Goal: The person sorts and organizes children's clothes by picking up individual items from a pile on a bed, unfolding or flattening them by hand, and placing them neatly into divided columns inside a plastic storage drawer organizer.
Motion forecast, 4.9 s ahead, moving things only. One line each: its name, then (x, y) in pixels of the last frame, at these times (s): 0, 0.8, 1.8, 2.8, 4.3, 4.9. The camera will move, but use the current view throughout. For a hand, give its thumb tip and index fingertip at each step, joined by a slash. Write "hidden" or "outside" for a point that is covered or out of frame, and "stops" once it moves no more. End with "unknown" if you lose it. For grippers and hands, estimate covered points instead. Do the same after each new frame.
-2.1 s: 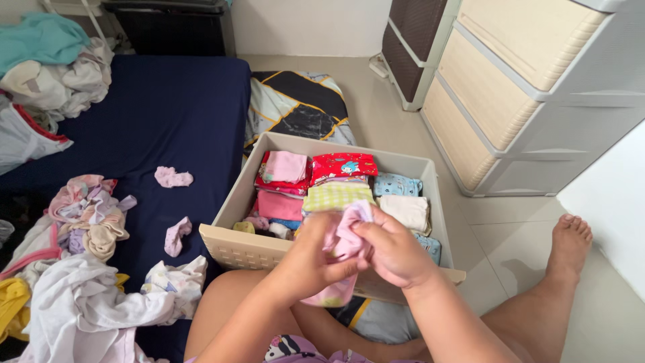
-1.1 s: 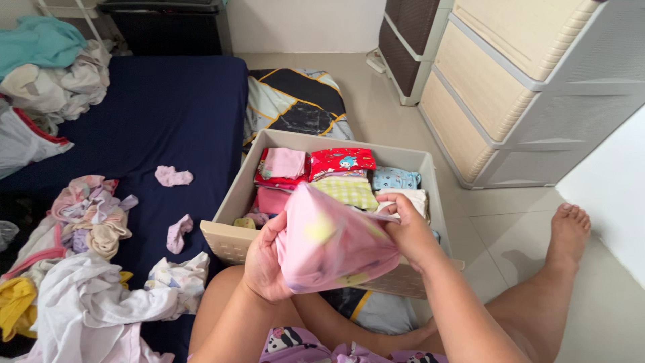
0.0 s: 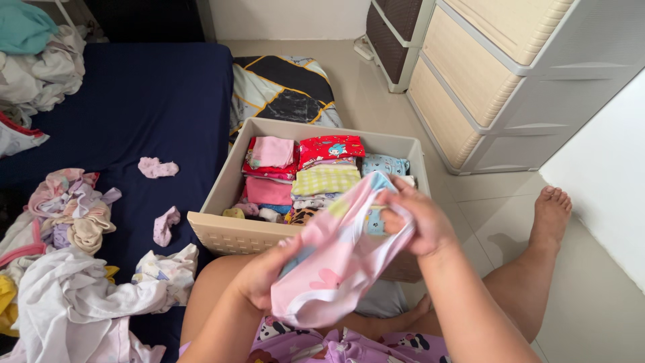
pink bunny-print underwear: (338, 252) (306, 212) (323, 244) (299, 207) (286, 236) (281, 259)
left hand: (288, 232)/(329, 242) (272, 187)/(313, 176) (287, 269)/(267, 253) (200, 184)/(186, 178) (247, 176)/(242, 173) (261, 225)/(250, 195)
right hand: (392, 197)/(378, 181) (311, 265)/(318, 230) (385, 188)/(378, 191) (430, 169)/(417, 180) (303, 165)/(311, 148) (274, 224)/(268, 194)

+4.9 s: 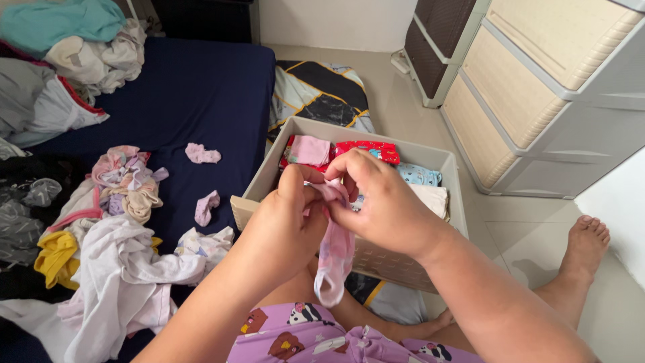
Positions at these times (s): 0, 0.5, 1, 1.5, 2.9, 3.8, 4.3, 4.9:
pink bunny-print underwear: (335, 242) (298, 215) (254, 223) (273, 296) (265, 276) (303, 129) (309, 139) (307, 148)
white underwear with purple print: (206, 248) (206, 248) (206, 248) (206, 248) (206, 248) (206, 248) (206, 248) (228, 239)
left hand: (318, 209)/(312, 180) (244, 188)/(236, 178) (213, 269)/(208, 257) (237, 306)/(229, 293) (257, 275)/(228, 252) (307, 144)/(302, 130) (308, 158)/(300, 142) (218, 208)/(209, 208)
right hand: (330, 209)/(329, 181) (325, 142)/(326, 134) (326, 234)/(310, 211) (305, 279)/(299, 259) (285, 275)/(272, 252) (315, 137)/(312, 122) (313, 153)/(310, 138) (270, 207)/(265, 192)

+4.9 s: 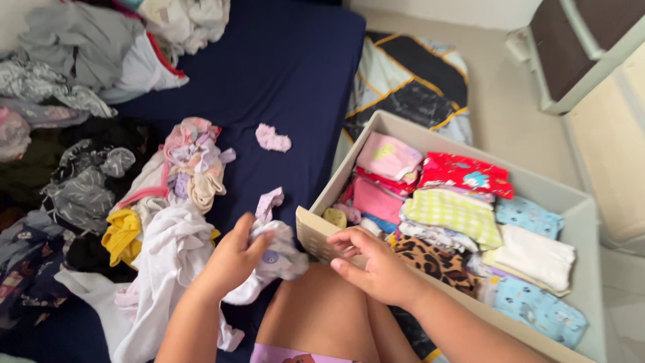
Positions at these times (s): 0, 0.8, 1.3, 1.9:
white underwear with purple print: (276, 254) (412, 346) (433, 337) (440, 352)
left hand: (271, 238)/(261, 232) (434, 362)/(419, 318) (437, 313)/(451, 316) (403, 324)/(471, 349)
right hand: (336, 264)/(331, 238) (478, 312)/(475, 309) (494, 350)/(506, 313) outside/(502, 341)

